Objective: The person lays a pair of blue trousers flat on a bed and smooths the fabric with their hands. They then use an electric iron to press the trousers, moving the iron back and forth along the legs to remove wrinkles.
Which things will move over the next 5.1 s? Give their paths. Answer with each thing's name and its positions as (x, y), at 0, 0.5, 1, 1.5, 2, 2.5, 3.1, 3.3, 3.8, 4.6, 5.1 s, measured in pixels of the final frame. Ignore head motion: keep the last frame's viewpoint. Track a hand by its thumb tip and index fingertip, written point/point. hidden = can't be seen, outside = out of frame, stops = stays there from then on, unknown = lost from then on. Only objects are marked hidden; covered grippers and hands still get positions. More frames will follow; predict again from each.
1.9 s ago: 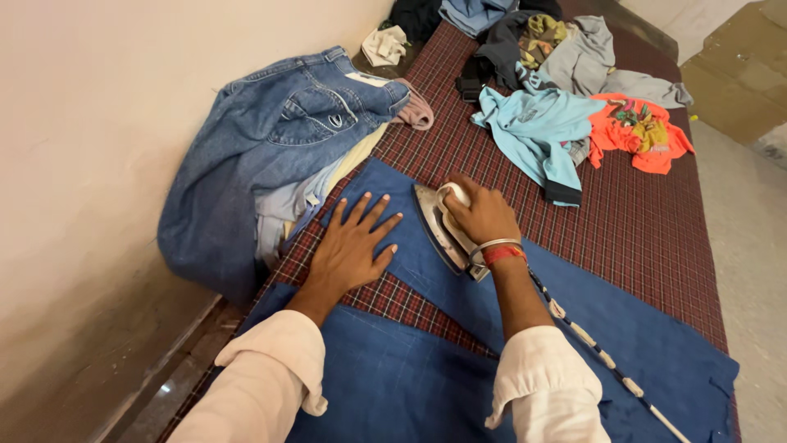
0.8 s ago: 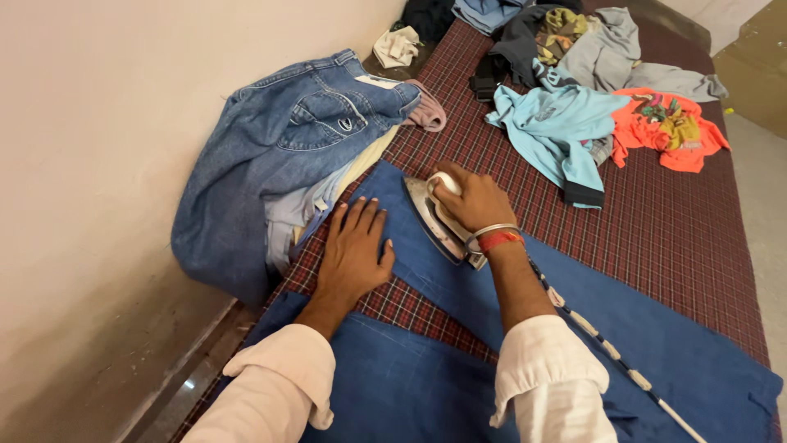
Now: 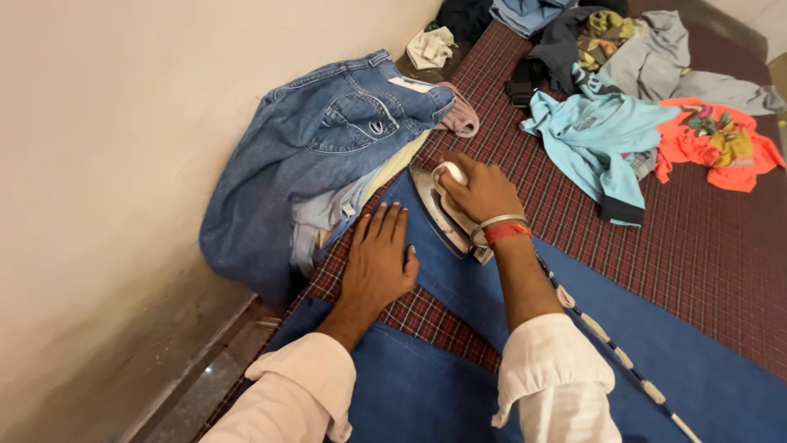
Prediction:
electric iron with white handle: (449, 213) (442, 254) (438, 246) (430, 275) (413, 275) (406, 289) (404, 261) (402, 265) (421, 239) (432, 229) (447, 228)
left hand: (410, 249)/(401, 209) (400, 249)/(392, 209) (389, 241)/(386, 208) (378, 229)/(377, 204) (364, 225)/(366, 205) (355, 220)/(373, 205) (361, 219)/(371, 202) (365, 231)/(369, 204) (367, 234)/(373, 200) (367, 238)/(376, 206) (373, 237)/(382, 210)
right hand: (442, 175)/(445, 158) (434, 216)/(435, 197) (430, 208)/(433, 189) (419, 240)/(421, 220) (405, 243)/(407, 223) (396, 259)/(397, 233) (396, 224)/(402, 202) (396, 229)/(402, 207) (418, 192)/(425, 180) (431, 184)/(440, 174) (445, 183)/(454, 170)

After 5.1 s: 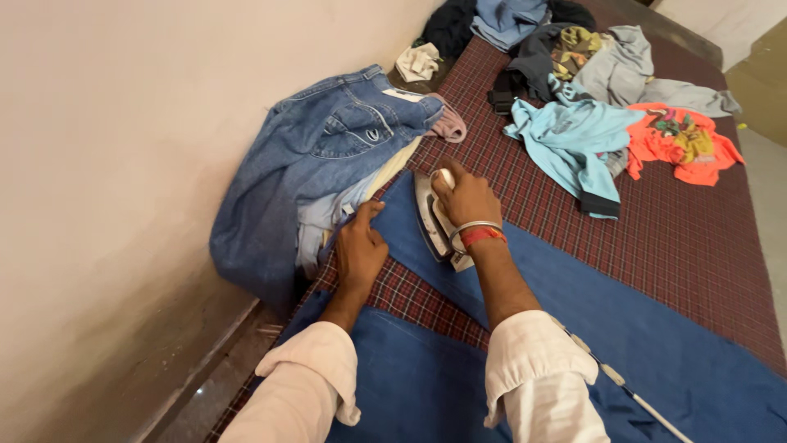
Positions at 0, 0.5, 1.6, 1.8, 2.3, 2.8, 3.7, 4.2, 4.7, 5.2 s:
electric iron with white handle: (439, 219) (468, 240) (487, 296) (495, 280) (501, 287) (526, 303) (552, 324) (576, 309) (580, 338) (585, 363)
left hand: (370, 230)/(377, 204) (368, 231)/(377, 207) (390, 234)/(383, 208) (391, 234)/(387, 209) (392, 234)/(386, 210) (395, 234)/(385, 209) (399, 237)/(391, 212) stops
right hand: (435, 176)/(443, 165) (466, 199)/(475, 185) (489, 247)/(487, 243) (499, 230)/(500, 226) (505, 237)/(504, 234) (534, 257)/(534, 253) (563, 278)/(564, 275) (593, 266)/(593, 262) (594, 294)/(594, 290) (603, 319)/(600, 314)

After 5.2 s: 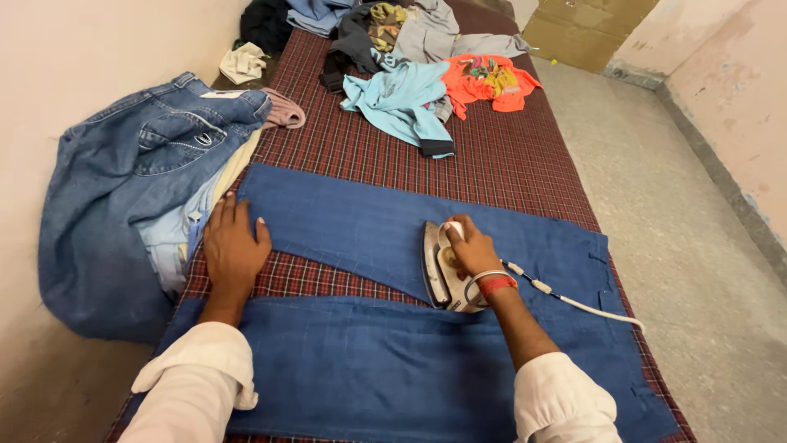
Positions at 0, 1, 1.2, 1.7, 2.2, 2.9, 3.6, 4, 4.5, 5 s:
electric iron with white handle: (449, 265) (468, 246) (468, 250) (468, 245) (469, 236) (470, 232) (496, 236) (493, 236) (489, 249) (491, 236)
left hand: (260, 219)/(244, 200) (262, 217)/(249, 197) (286, 221)/(267, 201) (362, 235)/(357, 206) stops
right hand: (447, 224)/(450, 222) (470, 202)/(477, 199) (474, 213)/(477, 206) (475, 207)/(472, 198) (473, 198)/(475, 188) (481, 191)/(484, 185) (506, 196)/(508, 190) (504, 198)/(508, 189) (501, 212)/(505, 204) (504, 200)/(508, 191)

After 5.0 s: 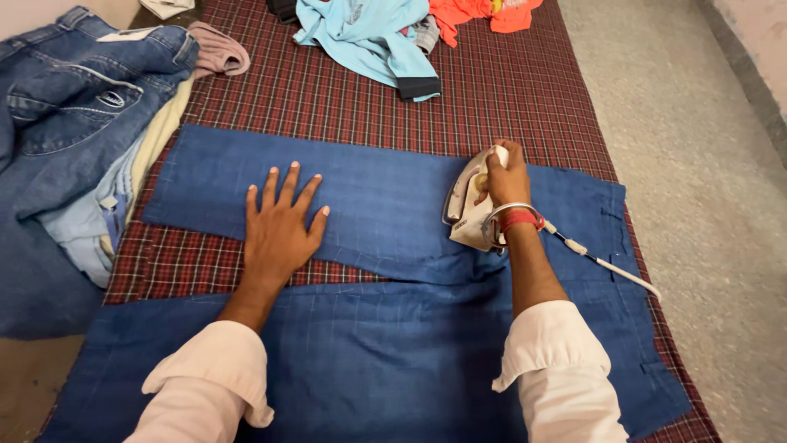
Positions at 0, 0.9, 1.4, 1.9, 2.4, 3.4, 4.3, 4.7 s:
electric iron with white handle: (476, 198) (461, 220) (460, 207) (450, 228) (455, 204) (436, 216) (421, 223) (429, 198)
right hand: (490, 155)/(496, 144) (475, 174)/(480, 163) (475, 161)/(482, 152) (463, 183)/(467, 171) (469, 155)/(474, 146) (448, 168)/(453, 158) (433, 174)/(440, 162) (442, 149)/(448, 139)

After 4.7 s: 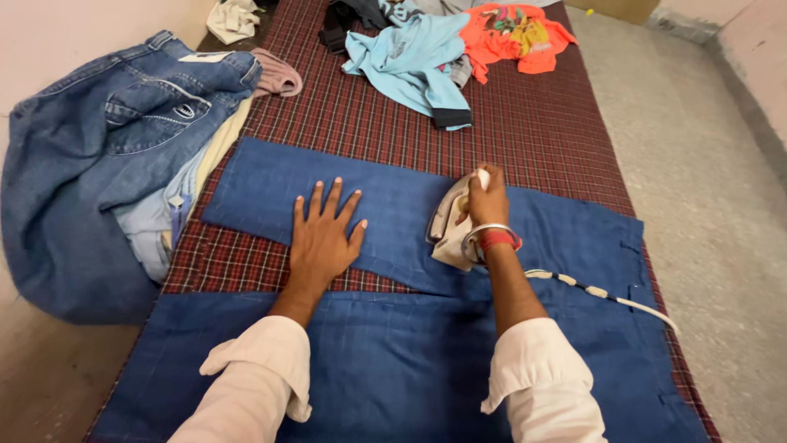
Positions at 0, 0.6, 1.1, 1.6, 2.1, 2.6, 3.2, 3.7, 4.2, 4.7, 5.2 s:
electric iron with white handle: (457, 219) (443, 237) (446, 223) (441, 218) (433, 235) (439, 213) (432, 240) (433, 215) (417, 238) (413, 226) (406, 224)
right hand: (473, 174)/(478, 166) (459, 194)/(465, 183) (460, 178)/(464, 170) (456, 175)/(462, 165) (445, 188)/(450, 179) (453, 168)/(458, 160) (442, 196)/(445, 186) (442, 169)/(446, 160) (424, 196)/(427, 183) (418, 180)/(421, 171) (411, 179)/(415, 167)

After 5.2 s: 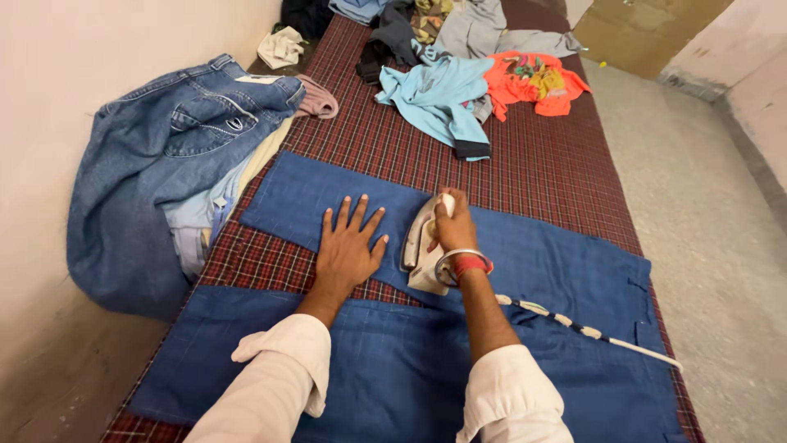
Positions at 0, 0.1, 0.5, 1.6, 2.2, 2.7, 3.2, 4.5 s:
electric iron with white handle: (429, 244) (428, 248) (425, 255) (404, 253) (400, 224) (387, 252) (378, 213) (357, 210)
left hand: (385, 238)/(380, 207) (386, 239)/(381, 209) (328, 225)/(321, 193) (324, 226)/(316, 195) (326, 223)/(317, 191) (325, 225)/(316, 194) (324, 220)/(315, 189) (297, 221)/(294, 188)
right hand: (438, 201)/(442, 191) (436, 206)/(440, 195) (432, 214)/(435, 203) (407, 212)/(411, 200) (403, 181)/(405, 172) (385, 210)/(387, 198) (377, 170)/(378, 162) (352, 168)/(352, 157)

